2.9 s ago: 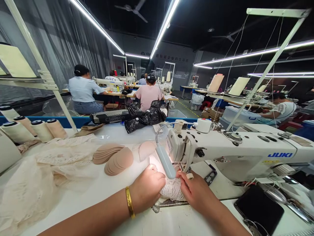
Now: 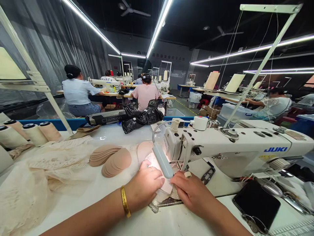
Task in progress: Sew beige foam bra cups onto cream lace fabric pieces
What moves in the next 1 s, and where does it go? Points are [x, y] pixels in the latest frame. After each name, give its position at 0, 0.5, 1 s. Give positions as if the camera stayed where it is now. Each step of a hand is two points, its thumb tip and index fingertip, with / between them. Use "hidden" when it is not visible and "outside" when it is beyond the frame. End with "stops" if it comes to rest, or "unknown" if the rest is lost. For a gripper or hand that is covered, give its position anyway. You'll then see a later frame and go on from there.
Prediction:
cream lace piece with foam cups: [159, 176] [156, 166] [153, 158]
left hand: [153, 189]/[160, 189] [158, 185]/[158, 190] [145, 155]/[152, 154]

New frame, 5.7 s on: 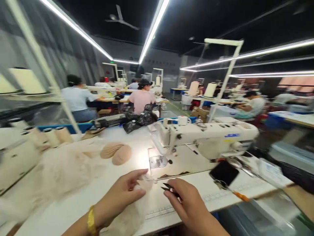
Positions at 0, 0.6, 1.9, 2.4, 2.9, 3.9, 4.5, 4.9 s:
black thread snips: [172, 190] [163, 182] [191, 171] stops
cream lace fabric piece: hidden [123, 224] [141, 202] [130, 201] [128, 185] [137, 201] [133, 170] [135, 167]
beige foam bra cup: hidden hidden hidden hidden hidden [136, 188] [147, 177] [152, 174]
right hand: [165, 191]/[163, 187] [161, 186]/[161, 190] [152, 178]/[155, 185] [147, 171]/[150, 180] [146, 172]/[147, 175] [152, 176]/[148, 171] [156, 174]/[156, 181] [164, 171]/[157, 176]

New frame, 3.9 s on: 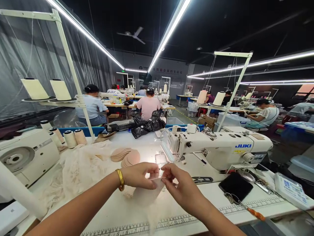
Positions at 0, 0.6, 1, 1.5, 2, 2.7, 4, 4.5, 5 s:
cream lace fabric piece: [152, 200] [145, 172] [147, 169] [149, 170] [149, 169] [148, 166] [144, 181] [145, 181] [151, 175]
beige foam bra cup: [150, 189] [157, 180] [163, 178] [166, 178] [167, 176] [169, 175] [165, 193] [168, 192] [170, 188]
left hand: [155, 186]/[155, 180] [150, 184]/[151, 187] [160, 179]/[158, 183] [162, 179]/[163, 182] [164, 176]/[168, 178] [167, 171]/[168, 174] [151, 174]/[155, 178] [158, 174]/[160, 179] [167, 182]/[171, 181]
right hand: [165, 179]/[161, 174] [166, 179]/[167, 186] [174, 176]/[167, 181] [176, 178]/[171, 183] [175, 177]/[169, 179] [176, 173]/[170, 174] unknown

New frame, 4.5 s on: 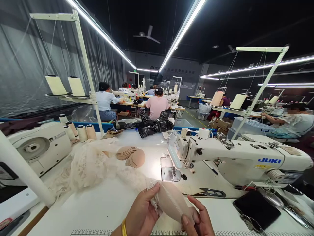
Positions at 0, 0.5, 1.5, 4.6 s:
cream lace fabric piece: [147, 187] [154, 181] [167, 199] [174, 183]
beige foam bra cup: [173, 203] [175, 198] [173, 185] [174, 173]
left hand: [162, 181]/[164, 186] [172, 193]/[176, 191] [159, 195]/[170, 205] unknown

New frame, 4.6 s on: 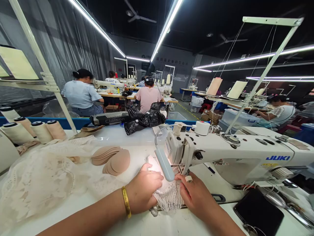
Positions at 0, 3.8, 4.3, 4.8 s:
cream lace fabric piece: [164, 193] [147, 169] [135, 165] [117, 216]
beige foam bra cup: [165, 180] [159, 167] [154, 166] [154, 166]
right hand: [184, 183]/[174, 181] [178, 188]/[168, 190] [174, 186]/[168, 188] [159, 219]/[152, 203]

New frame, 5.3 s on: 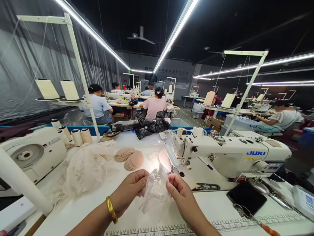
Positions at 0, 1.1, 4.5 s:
cream lace fabric piece: [156, 189] [152, 196] [162, 167]
left hand: [154, 176]/[150, 184] [151, 183]/[143, 191] unknown
right hand: [167, 181]/[166, 184] [166, 183]/[166, 194] [170, 179]/[173, 183]

